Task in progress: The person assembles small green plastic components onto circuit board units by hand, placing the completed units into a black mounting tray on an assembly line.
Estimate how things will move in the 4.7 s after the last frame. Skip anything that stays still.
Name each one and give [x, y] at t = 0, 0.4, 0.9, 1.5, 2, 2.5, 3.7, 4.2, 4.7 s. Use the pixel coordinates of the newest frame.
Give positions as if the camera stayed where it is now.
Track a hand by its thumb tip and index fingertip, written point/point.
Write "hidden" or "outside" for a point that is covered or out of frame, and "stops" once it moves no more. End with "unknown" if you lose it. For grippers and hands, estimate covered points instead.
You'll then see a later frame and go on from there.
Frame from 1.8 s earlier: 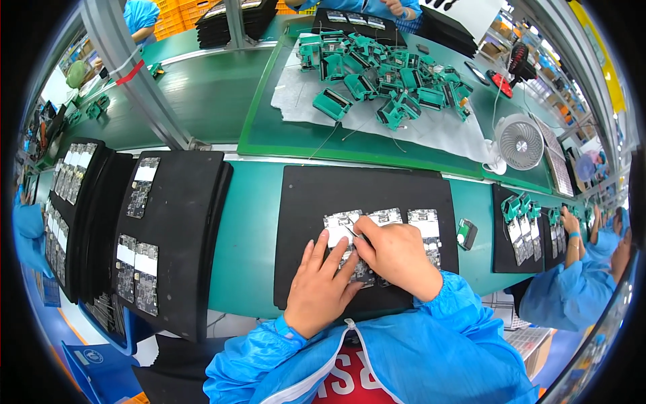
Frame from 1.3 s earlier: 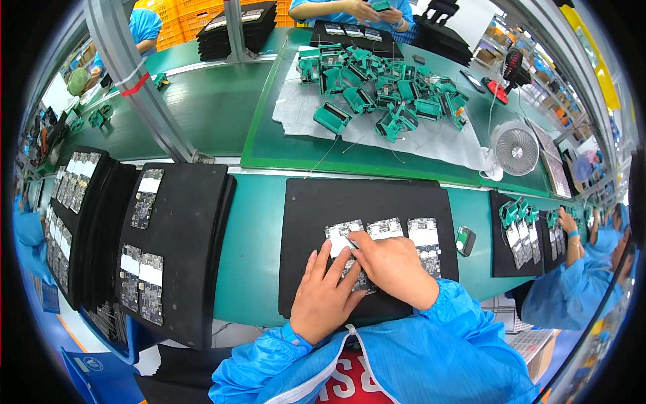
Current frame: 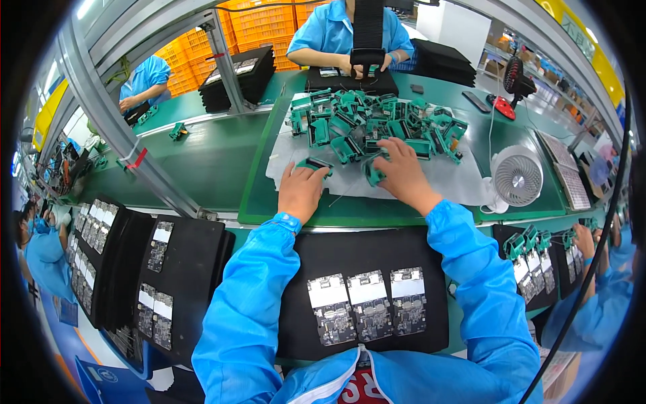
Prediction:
small black and green tool: [452, 290] [452, 290] [452, 290] [452, 290] [452, 290] [460, 284] [419, 311] [416, 309] [434, 286]
green plastic housing: [315, 168] [281, 239] [283, 245] [284, 252] stops
green plastic housing: [376, 170] [336, 236] [344, 248] [336, 249] [328, 251] stops
green plastic housing: [391, 167] [391, 167] [394, 168] [395, 251] [391, 247] [389, 238] [404, 244] [410, 248] [412, 250]
left hand: [320, 184]/[324, 165] [292, 203]/[301, 196] [339, 246]/[339, 218] [370, 235]/[373, 206] [384, 257]/[392, 230] [381, 254]/[390, 223] [402, 263]/[403, 226] [404, 267]/[408, 231] [406, 269]/[413, 231]
right hand: [384, 181]/[381, 167] [329, 249]/[337, 227] [387, 178]/[402, 155] [410, 259]/[382, 235] [461, 277]/[471, 259] [455, 284]/[470, 259] [410, 317]/[411, 306] [405, 317]/[406, 306] [423, 291]/[423, 280]

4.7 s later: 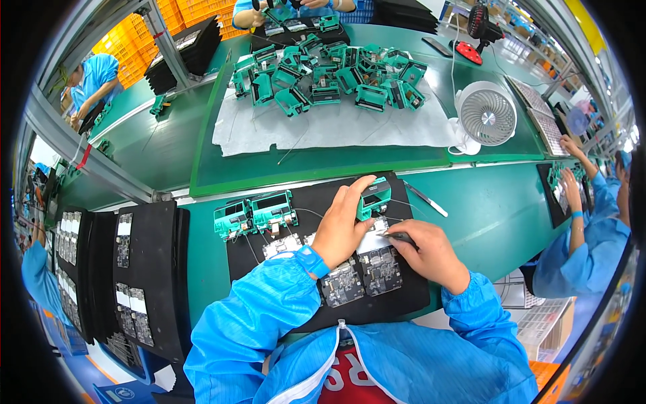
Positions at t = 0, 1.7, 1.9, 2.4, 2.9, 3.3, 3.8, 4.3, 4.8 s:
small black and green tool: [401, 238] hidden [387, 222] [329, 274] [351, 272] [350, 271] [352, 239] hidden hidden
green plastic housing: [273, 211] [273, 211] [273, 211] [303, 199] [318, 205] [318, 207] [325, 207] [328, 210] [331, 208]
green plastic housing: [373, 199] [375, 198] [362, 192] stops
circuit board with white strip: [340, 282] [340, 282] [340, 282] [340, 282] [333, 265] [333, 267] [337, 274] stops
left hand: [371, 222]/[372, 178] [357, 223]/[368, 175] [293, 217]/[280, 171] [316, 221]/[300, 178] [327, 226]/[314, 184] [327, 230]/[314, 189] [327, 227]/[323, 188] [321, 234]/[327, 193] [327, 234]/[330, 189]
right hand: [392, 244]/[391, 232] [387, 229]/[384, 224] [386, 227]/[386, 218] [332, 282]/[330, 267] [358, 281]/[348, 267] [357, 280]/[348, 267] [352, 247]/[345, 237] [345, 244]/[334, 237] [350, 241]/[342, 237]

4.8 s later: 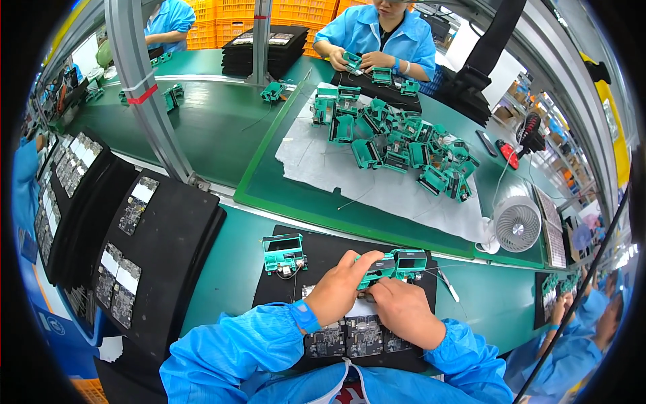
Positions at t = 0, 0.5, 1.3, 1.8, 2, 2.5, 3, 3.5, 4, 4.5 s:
small black and green tool: hidden hidden [356, 311] [331, 348] [337, 352] [340, 340] [324, 358] [366, 337] hidden hidden
green plastic housing: [284, 254] [284, 254] [282, 254] [300, 261] [313, 265] [301, 272] [308, 278] [315, 283] [311, 283] [318, 283]
green plastic housing: [376, 269] [378, 269] [355, 257] stops
circuit board with white strip: [324, 336] [324, 336] [324, 336] [318, 322] [318, 324] [319, 325] [319, 319] [324, 331] stops
left hand: [358, 289]/[382, 252] [358, 288]/[381, 251] [288, 264]/[271, 224] [313, 276]/[298, 236] [327, 280]/[310, 238] [306, 288]/[295, 249] [312, 294]/[304, 256] [312, 291]/[315, 256] [303, 295]/[318, 257] [302, 295]/[316, 259]
right hand: [379, 302]/[375, 296] [378, 301]/[376, 296] [359, 316]/[355, 306] [337, 351]/[329, 342] [329, 359]/[325, 347] [338, 346]/[335, 336] [330, 364]/[320, 352] [350, 345]/[343, 333] [328, 308]/[325, 301] [327, 308]/[322, 302]

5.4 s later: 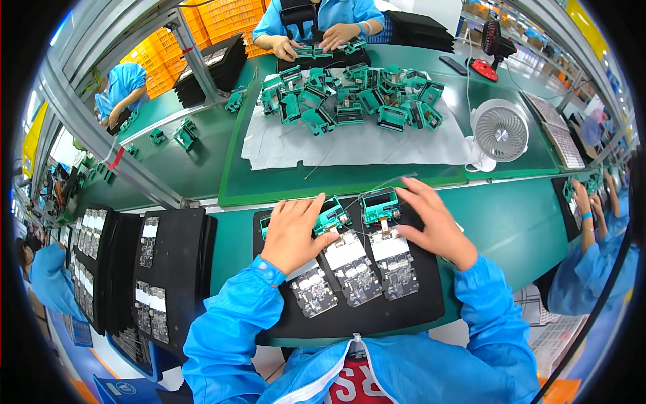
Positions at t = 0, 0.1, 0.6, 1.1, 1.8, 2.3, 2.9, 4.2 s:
green plastic housing: [268, 226] [270, 225] [279, 227] [279, 227] [293, 235] [491, 198] [512, 219] [512, 219]
green plastic housing: [330, 215] [331, 217] [335, 237] [335, 237] [340, 229] [516, 203] [531, 213] [531, 213]
green plastic housing: [381, 206] [379, 214] [375, 231] [375, 231] [385, 219] [536, 207] [542, 211] [542, 211]
circuit board with white strip: [312, 288] [312, 288] [312, 288] [312, 288] [317, 290] [504, 241] [522, 254] [522, 254]
circuit board with white strip: [352, 269] [352, 269] [352, 269] [352, 269] [364, 289] [527, 246] [535, 251] [535, 251]
circuit board with white strip: [394, 263] [394, 263] [394, 263] [394, 263] [409, 279] [546, 245] stops
black foam tray: [348, 265] [348, 265] [348, 265] [350, 270] [363, 271] [510, 235] [570, 213] [570, 213]
black foam tray: [170, 278] [170, 278] [170, 278] [170, 278] [170, 278] [170, 278] [170, 278] [274, 292]
circuit board with white strip: [147, 241] [147, 241] [147, 241] [147, 241] [147, 241] [147, 241] [147, 241] [271, 245]
circuit board with white strip: [142, 306] [142, 306] [142, 306] [142, 306] [142, 306] [142, 306] [142, 306] [211, 272]
circuit board with white strip: [158, 314] [158, 314] [158, 314] [158, 314] [158, 314] [158, 314] [158, 314] [227, 307]
left hand: [334, 236]/[320, 196] [333, 235]/[324, 196] [324, 270]/[319, 219] [291, 298]/[271, 263] [262, 288]/[263, 267] [311, 306]/[313, 289] [268, 330]/[262, 318] [224, 359]/[219, 348]
right hand: [402, 229]/[402, 192] [387, 229]/[385, 192] [405, 257]/[413, 215] [429, 304]/[447, 271] [398, 321]/[392, 310] [546, 269]/[539, 256] [492, 204]/[492, 183] [389, 293]/[388, 272]

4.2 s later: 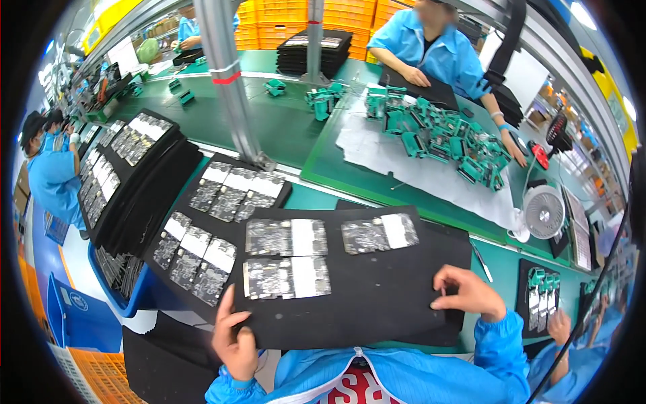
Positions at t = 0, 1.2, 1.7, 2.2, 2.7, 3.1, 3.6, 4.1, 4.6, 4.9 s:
metal tweezers: [481, 263] [481, 263] [477, 258] [456, 273] [445, 284] [439, 285] [432, 285] [416, 283] [409, 278] [385, 277]
black foam tray: [338, 278] [392, 276] stops
circuit board with white strip: [380, 233] [447, 284] [449, 288] [445, 283] stops
circuit board with white strip: [287, 237] [373, 264] [379, 277] stops
circuit board with white strip: [287, 278] [403, 286] [421, 276] [416, 276] stops
left hand: [243, 329]/[247, 316] [369, 300]/[368, 270] [417, 334]/[435, 304] [422, 330]/[437, 304] unknown
right hand: [431, 310]/[436, 292] [417, 333]/[421, 318] [477, 266]/[483, 259] [461, 283]/[468, 278] [446, 293]/[449, 281] [445, 295]/[446, 281] [434, 289]/[435, 280] [419, 292]/[420, 277] [408, 283]/[411, 274] [388, 285]/[389, 274]

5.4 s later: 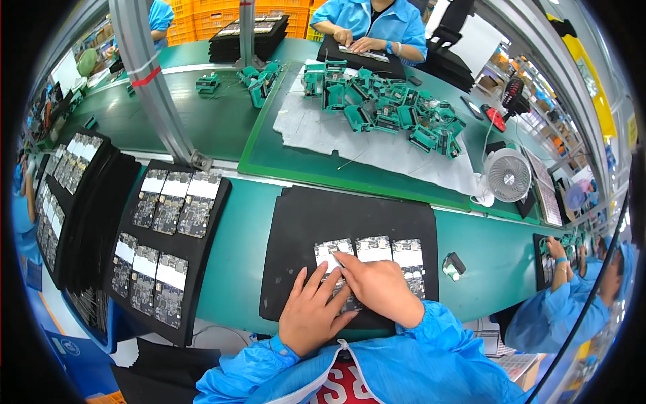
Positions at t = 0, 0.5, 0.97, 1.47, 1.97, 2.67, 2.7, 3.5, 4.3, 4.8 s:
metal tweezers: [385, 251] [416, 240] [438, 231] [445, 238] [445, 238] hidden hidden hidden hidden hidden
green plastic housing: [358, 117] [358, 117] [358, 117] [358, 117] [358, 117] [357, 118] [358, 117] [271, 165] [305, 204] [310, 205]
green plastic housing: [423, 138] [423, 138] [423, 138] [423, 138] [387, 124] [373, 149] [373, 150] [346, 196] [339, 210] [344, 210]
left hand: [353, 315]/[349, 288] [349, 312]/[346, 286] [335, 299]/[336, 270] [321, 221]/[320, 201] [328, 225]/[327, 205] [328, 224]/[329, 201] [328, 223]/[329, 198] [260, 162]/[261, 146] [314, 204]/[306, 184] [332, 227]/[325, 195]
right hand: [345, 273]/[340, 255] [346, 279]/[338, 252] [444, 239]/[447, 229] [439, 149]/[437, 134] [392, 138]/[392, 120] [366, 136]/[369, 124] [365, 136]/[367, 124] [371, 206]/[354, 183] [349, 218]/[334, 193] [354, 112]/[343, 98]

